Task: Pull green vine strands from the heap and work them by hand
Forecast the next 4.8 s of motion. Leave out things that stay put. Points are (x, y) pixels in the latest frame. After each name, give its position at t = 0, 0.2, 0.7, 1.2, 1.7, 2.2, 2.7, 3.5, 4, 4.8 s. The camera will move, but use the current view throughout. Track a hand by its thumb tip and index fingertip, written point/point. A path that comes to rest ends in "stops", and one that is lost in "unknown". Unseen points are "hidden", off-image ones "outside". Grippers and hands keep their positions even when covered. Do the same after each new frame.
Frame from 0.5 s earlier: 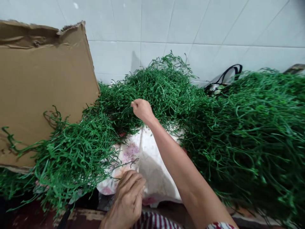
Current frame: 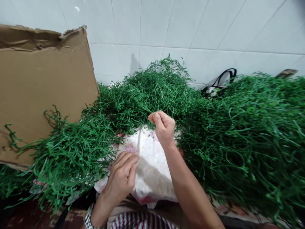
green vine sprig: (142, 109) (150, 128) (156, 144) (155, 158) (161, 166) (157, 167) (165, 185) (172, 200) (166, 215) (165, 201)
left hand: (134, 164)/(141, 160) (131, 158)/(136, 151) (141, 136)/(132, 124) (133, 128)/(134, 130) (151, 163)/(151, 158) (160, 172)/(158, 168) (156, 196)/(154, 207) (166, 199)/(170, 197) (166, 205)/(168, 207) (162, 204)/(166, 204)
right hand: (154, 114)/(149, 119) (171, 135)/(164, 140) (171, 185)/(165, 185) (173, 207)/(173, 216) (189, 221)/outside (159, 228)/outside (180, 193)/(178, 176) (174, 213)/(165, 186) (169, 208)/(164, 193) (171, 201)/(167, 199)

